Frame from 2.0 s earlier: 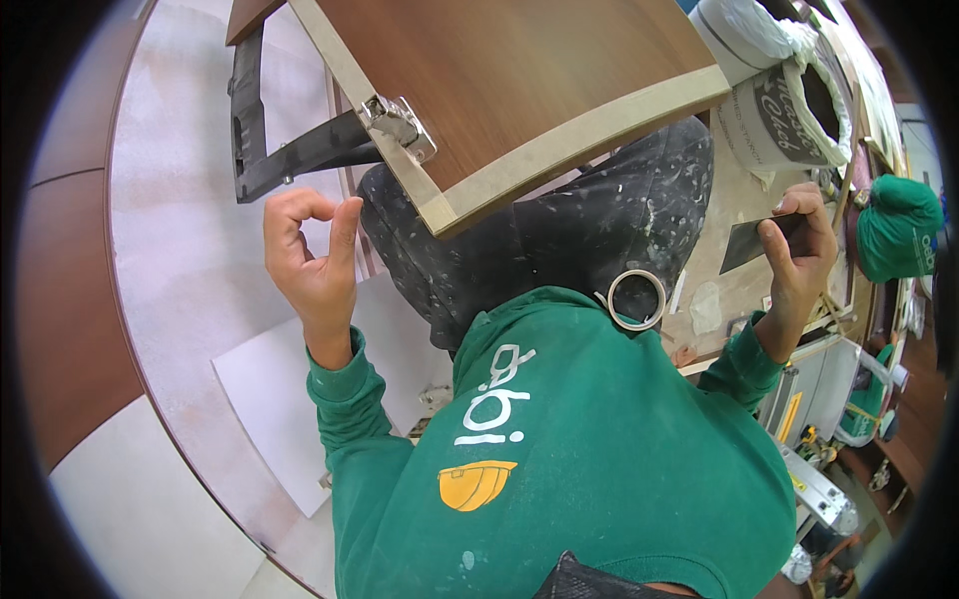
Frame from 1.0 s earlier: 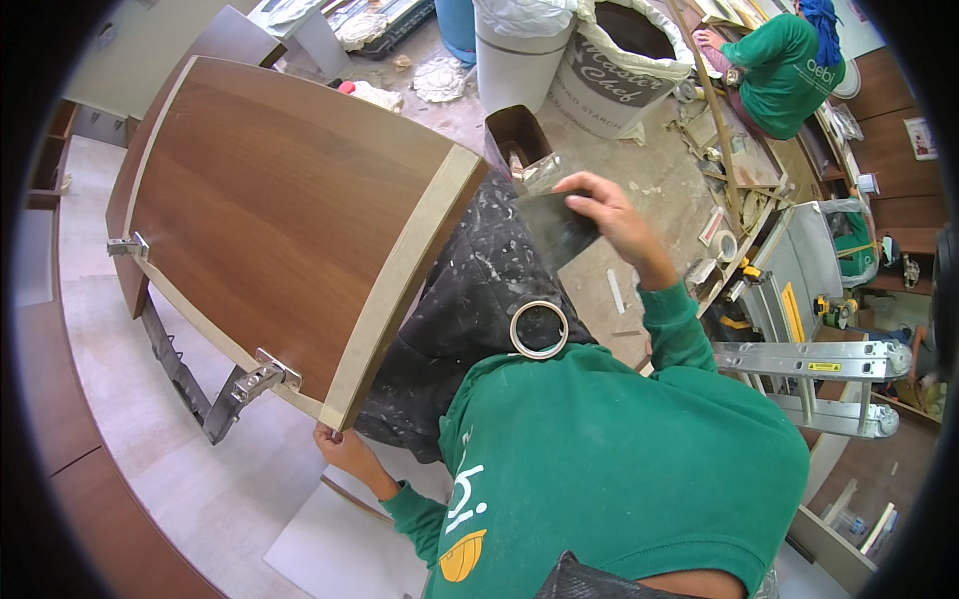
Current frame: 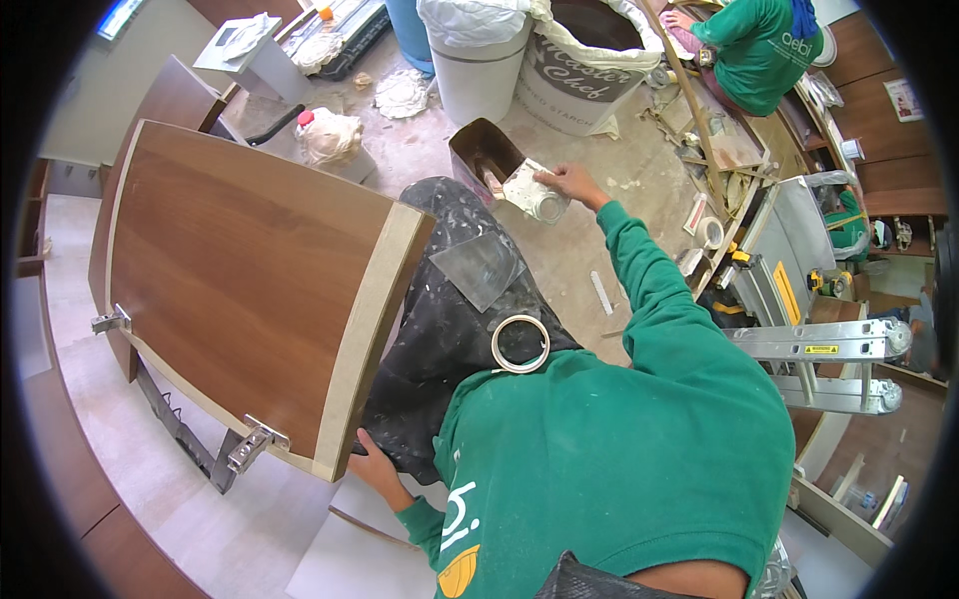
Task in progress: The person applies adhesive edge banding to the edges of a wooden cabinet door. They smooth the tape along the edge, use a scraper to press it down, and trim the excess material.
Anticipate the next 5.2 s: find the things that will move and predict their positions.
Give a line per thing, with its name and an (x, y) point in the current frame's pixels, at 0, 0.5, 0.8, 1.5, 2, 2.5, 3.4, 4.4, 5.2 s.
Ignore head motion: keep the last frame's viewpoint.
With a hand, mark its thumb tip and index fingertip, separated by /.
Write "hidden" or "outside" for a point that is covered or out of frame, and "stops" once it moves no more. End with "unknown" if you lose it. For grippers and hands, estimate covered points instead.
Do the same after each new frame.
square tin can lid: (536, 190) (559, 172) (547, 160) (570, 169) (570, 169) (570, 169) (508, 155) (490, 166) (524, 132)
wooden-handled glue brush: (493, 183) (493, 183) (493, 183) (517, 192) (507, 152) (497, 115) stops
left hand: (360, 430)/(332, 440) (360, 428)/(331, 439) (359, 430)/(331, 441) (359, 428)/(334, 439) (358, 427)/(332, 440) (359, 428)/(340, 441) (358, 428)/(340, 442) (359, 426)/(338, 440) (311, 436)/(301, 415)
right hand: (537, 178)/(552, 187) (549, 159)/(562, 149) (526, 141)/(538, 140) (540, 212)/(539, 198) (458, 148)/(465, 138) (622, 171)/(624, 170) (497, 196)/(500, 147) (498, 201)/(503, 142) (518, 157)/(541, 111)

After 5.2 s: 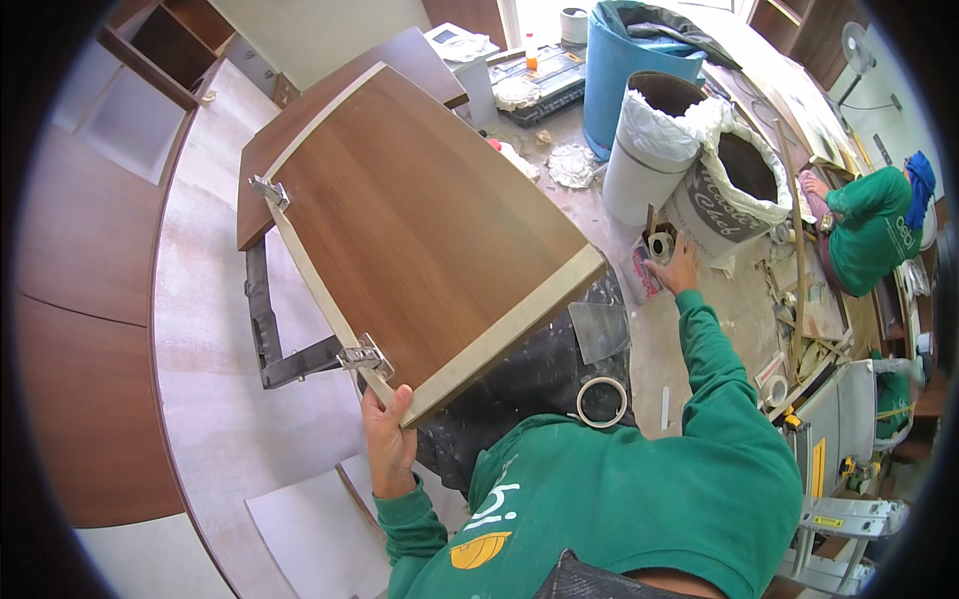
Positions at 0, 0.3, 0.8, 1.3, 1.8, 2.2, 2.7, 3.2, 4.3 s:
brown wooden cabinet door: (420, 225) (411, 248) (397, 264) (409, 251) stops
roll of beige tape: (601, 401) (601, 401) (601, 403) (661, 361) (637, 345) (643, 313) (559, 299) (533, 298) (588, 277)
left hand: (396, 388)/(390, 370) (362, 406)/(353, 385) (307, 424)/(334, 391) (356, 439)/(334, 407) (444, 463)/(416, 433) (416, 457)/(392, 449) (488, 362)/(465, 234) (497, 292)/(495, 247) (349, 58)/(348, 62)
right hand: (649, 263)/(681, 231) (653, 269)/(667, 249) (615, 397)/(618, 386) (677, 338)/(673, 330) (656, 311)/(652, 306) (655, 276)/(648, 273) (553, 272)/(533, 246) (536, 280)/(509, 249) (559, 322)/(575, 251)

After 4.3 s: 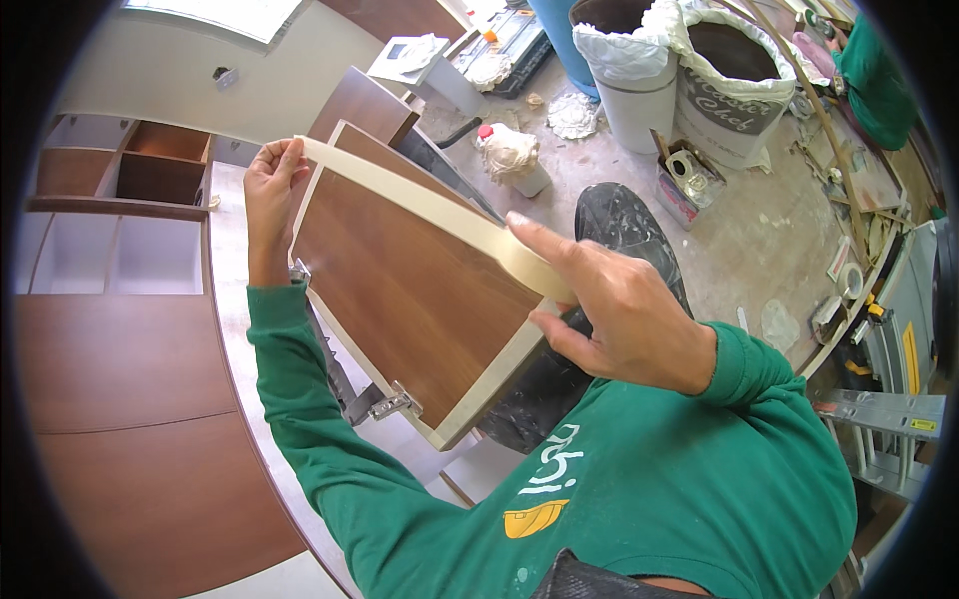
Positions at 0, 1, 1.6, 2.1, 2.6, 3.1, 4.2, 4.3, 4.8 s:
roll of beige tape: (539, 270) (512, 272) (509, 270) (509, 270) (509, 273) (513, 271) (567, 323) (574, 316) (560, 320)
left hand: (290, 141)/(293, 142) (343, 123)/(339, 128) (343, 122)/(339, 127) (342, 123)/(339, 126) (347, 123)/(342, 127) (346, 124)/(340, 126) stops
right hand: (544, 313)/(525, 244) (518, 303)/(489, 258) (515, 307)/(484, 259) (515, 308)/(484, 258) (516, 308)/(486, 260) (524, 295)/(492, 244) (555, 308)/(540, 246) (563, 293)/(550, 245) (509, 282)/(529, 285)

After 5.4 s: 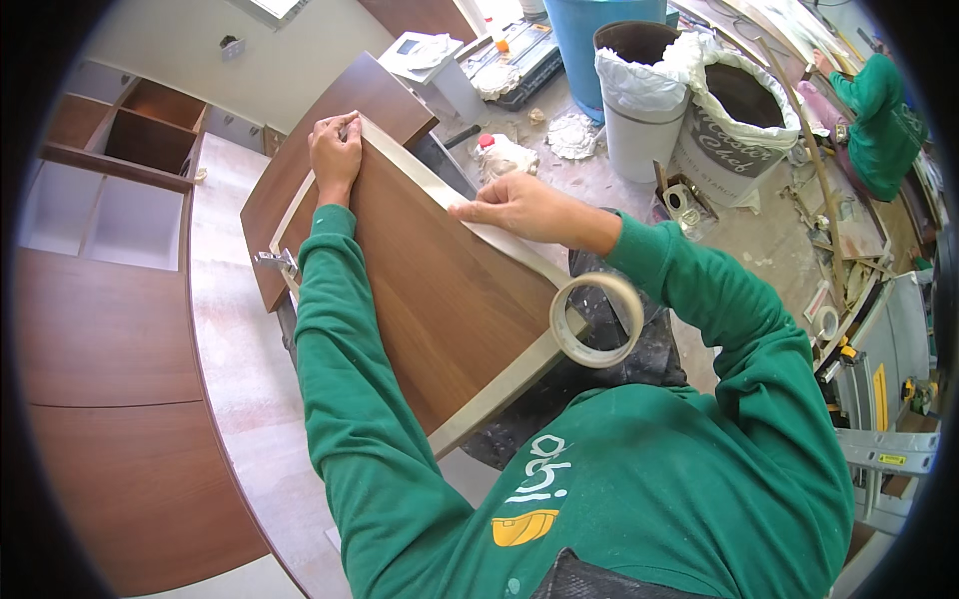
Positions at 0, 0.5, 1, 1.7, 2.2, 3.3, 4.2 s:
roll of beige tape: (596, 319) (542, 255) (547, 261) (535, 242) stops
left hand: (357, 121)/(356, 115) (359, 119)/(355, 114) (362, 117)/(355, 112) (370, 119)/(356, 112) (379, 134)/(355, 115) (379, 132)/(355, 113) (405, 157)/(375, 118)
right hand: (456, 213)/(482, 235) (445, 186)/(453, 211) (459, 207)/(476, 224) (462, 217)/(479, 227) (461, 215)/(476, 223) (462, 217)/(478, 219) (471, 218)/(475, 215)

